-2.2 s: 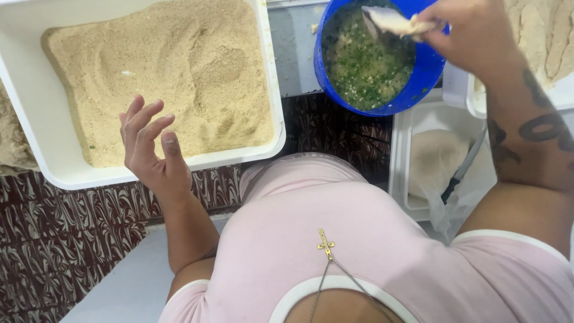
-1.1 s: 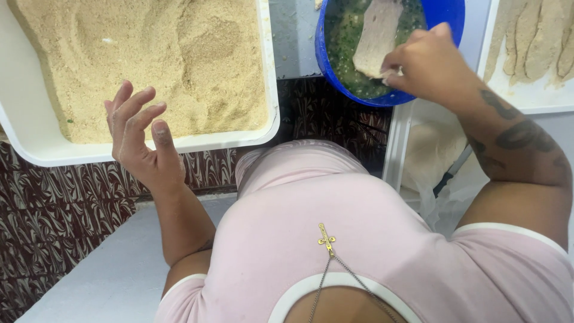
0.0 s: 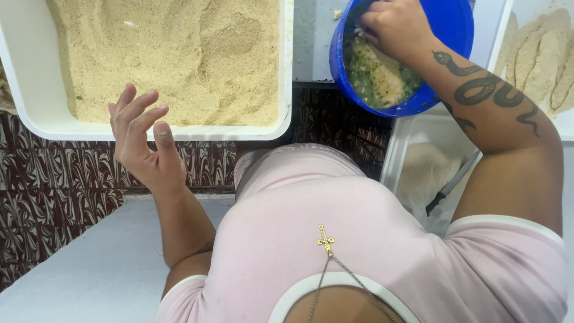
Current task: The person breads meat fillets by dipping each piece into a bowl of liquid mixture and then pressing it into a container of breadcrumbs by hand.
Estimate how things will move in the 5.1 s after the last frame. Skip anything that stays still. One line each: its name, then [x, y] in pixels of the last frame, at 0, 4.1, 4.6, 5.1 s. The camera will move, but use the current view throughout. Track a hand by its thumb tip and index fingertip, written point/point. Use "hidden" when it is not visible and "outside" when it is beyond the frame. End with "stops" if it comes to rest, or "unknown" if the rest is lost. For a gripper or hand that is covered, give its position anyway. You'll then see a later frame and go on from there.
meat fillet: [384, 72] [205, 57] stops
left hand: [161, 125]/[170, 113] [139, 7]/outside [181, 37]/[195, 2] [206, 21]/outside

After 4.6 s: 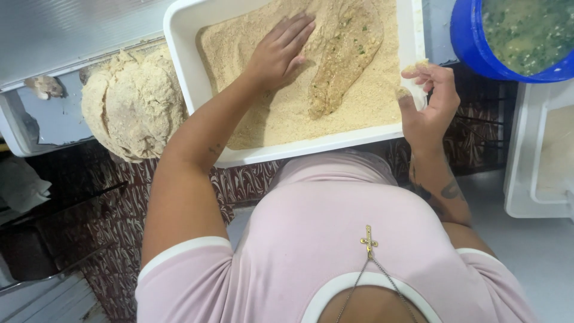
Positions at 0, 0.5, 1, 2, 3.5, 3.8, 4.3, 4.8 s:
left hand: [308, 54]/[313, 20] [329, 33]/outside [368, 51]/[354, 4] [326, 30]/[341, 2] [365, 101]/[385, 73] [331, 106]/[339, 102] [361, 82]/[362, 38] [371, 34]/outside
right hand: [400, 87]/[414, 71] [401, 93]/[416, 72] [402, 93]/[416, 72] [404, 89]/[416, 74] [413, 87]/[426, 65] [413, 83]/[427, 65] [419, 80]/[432, 62] [410, 78]/[423, 64]

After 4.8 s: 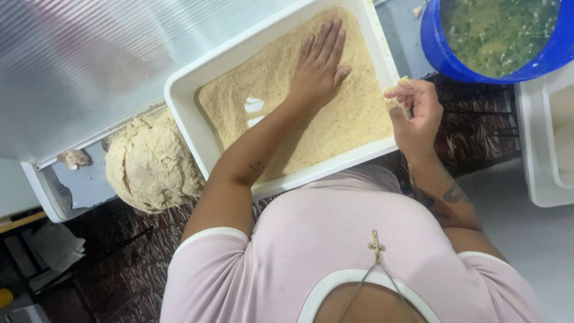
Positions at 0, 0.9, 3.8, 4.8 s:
left hand: [350, 67]/[341, 31] [232, 179]/[239, 131] [258, 75]/[271, 69] [337, 91]/[314, 54]
right hand: [389, 104]/[400, 89] [352, 45]/[365, 39] [309, 52]/[350, 56] [381, 120]/[388, 108]

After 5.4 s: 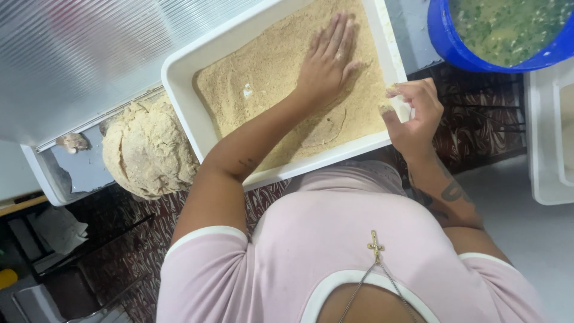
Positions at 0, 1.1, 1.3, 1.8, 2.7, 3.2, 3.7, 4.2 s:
meat fillet: [330, 112] hidden hidden hidden [319, 122] [329, 125] [329, 94] [294, 85]
left hand: [361, 62]/[351, 23] [347, 131]/[352, 97] [352, 124]/[352, 87] [350, 87]/[346, 48] [208, 163]/[209, 116] [195, 189]/[208, 154] [198, 184]/[217, 149] [260, 144]/[233, 101]
right hand: [382, 105]/[387, 94] [393, 102]/[396, 91] [390, 100]/[395, 87] [386, 91]/[392, 85] [321, 122]/[320, 122] [336, 112]/[337, 106] [347, 92]/[336, 89] [295, 73]/[306, 58]

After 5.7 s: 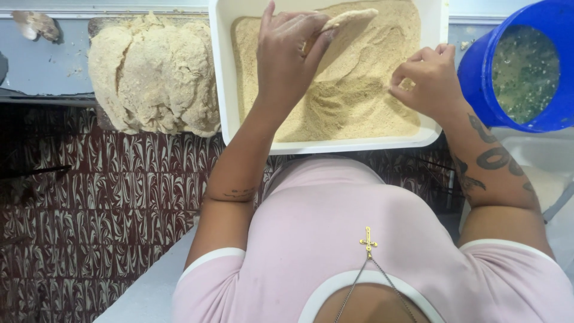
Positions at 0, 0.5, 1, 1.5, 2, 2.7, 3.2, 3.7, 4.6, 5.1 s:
meat fillet: [341, 38] [339, 43] [338, 46] [351, 44] [358, 46] [379, 38] hidden hidden outside outside
left hand: [334, 33]/[332, 26] [337, 39]/[336, 31] [337, 43]/[335, 33] [343, 44]/[342, 34] [349, 47]/[347, 38] [343, 51]/outside [344, 55]/[326, 8] [448, 72]/[426, 44] [442, 87]/[393, 72] [418, 89]/[374, 77]
right hand: [387, 87]/[400, 87] [393, 89]/[403, 101] [390, 83]/[394, 91] [396, 84]/[387, 67] [375, 68]/[394, 15] [371, 35]/[385, 22] unknown

